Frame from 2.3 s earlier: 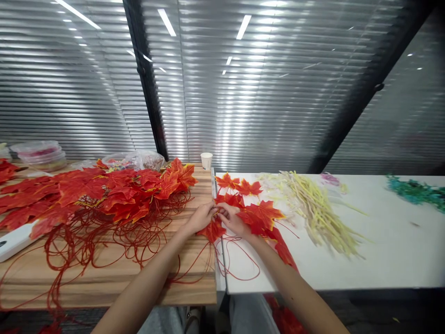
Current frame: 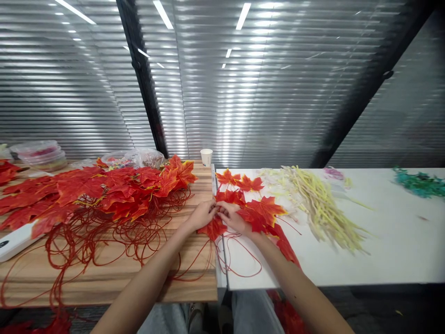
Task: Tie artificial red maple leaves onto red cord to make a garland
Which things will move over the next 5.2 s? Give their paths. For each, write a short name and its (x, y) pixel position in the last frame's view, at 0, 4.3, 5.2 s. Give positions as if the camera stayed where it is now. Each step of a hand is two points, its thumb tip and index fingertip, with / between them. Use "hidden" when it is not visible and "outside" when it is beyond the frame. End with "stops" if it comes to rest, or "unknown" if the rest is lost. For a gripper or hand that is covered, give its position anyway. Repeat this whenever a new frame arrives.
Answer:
left hand: (218, 208)/(220, 211) (219, 205)/(220, 207) (222, 207)/(223, 203)

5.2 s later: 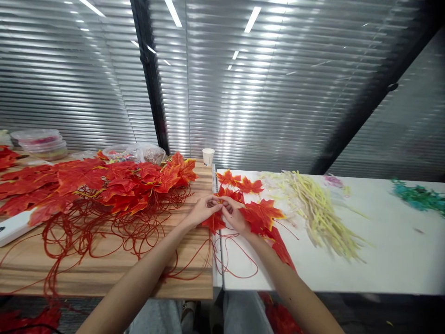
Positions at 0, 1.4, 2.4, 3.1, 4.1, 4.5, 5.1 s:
small red maple leaf sprig: (214, 221) (223, 203) (218, 193) (220, 185) (236, 183) (245, 183) (249, 186)
red garland cord: (226, 246) (221, 235) (224, 234) (221, 234) (221, 236) (215, 242) (213, 242)
left hand: (222, 206)/(222, 202) (222, 204)/(221, 206) (210, 189)/(209, 195) (222, 199)/(222, 201) (203, 184)/(206, 187) (209, 187)/(212, 195) (202, 186)/(204, 193)
right hand: (222, 206)/(217, 198) (235, 196)/(233, 193) (233, 194)/(232, 192) (231, 195)/(229, 191) (250, 188)/(248, 186) (254, 186)/(254, 187) (248, 192)/(246, 183)

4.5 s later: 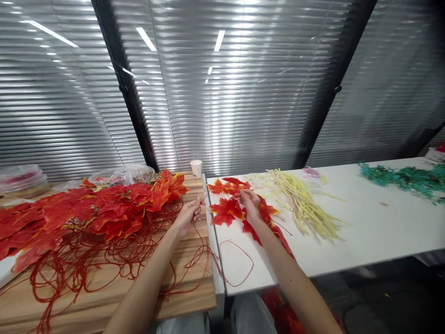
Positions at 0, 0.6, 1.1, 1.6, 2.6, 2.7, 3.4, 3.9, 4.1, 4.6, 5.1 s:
small red maple leaf sprig: (234, 188) (238, 190) (257, 210) stops
red-orange maple leaf sprig: (168, 187) (168, 187) (168, 187) (168, 187) (170, 189) (172, 188) (193, 194) (192, 193) (193, 195) stops
red garland cord: (213, 250) (212, 251) (212, 251) (211, 251) (214, 247) (216, 246) (220, 243) stops
left hand: (200, 198)/(205, 205) (194, 199)/(197, 204) (209, 210)/(212, 210) (211, 208)/(212, 211) (176, 199)/(172, 186) (171, 201)/(169, 188) (190, 204)/(198, 192) (199, 205)/(191, 201) (198, 207)/(191, 205) (191, 209)/(191, 205) (188, 199)/(186, 198)
right hand: (242, 191)/(242, 191) (238, 197)/(235, 189) (212, 221)/(204, 207) (212, 215)/(209, 214) (214, 216)/(208, 214) stops

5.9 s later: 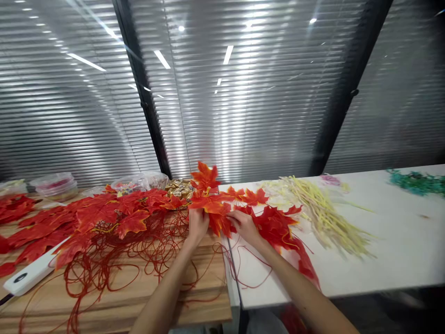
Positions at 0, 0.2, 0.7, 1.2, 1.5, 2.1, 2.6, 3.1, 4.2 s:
red-orange maple leaf sprig: (209, 197) (207, 198) (202, 200) (219, 204) (208, 201) (203, 202) (205, 206) (207, 208) (212, 215)
left hand: (204, 208)/(209, 207) (195, 201)/(198, 197) (204, 200)/(207, 198) (203, 201)/(202, 197) (206, 200)/(207, 196) (209, 204)/(212, 201) (213, 204)/(217, 203) (214, 204)/(217, 214) (223, 211)/(225, 219)

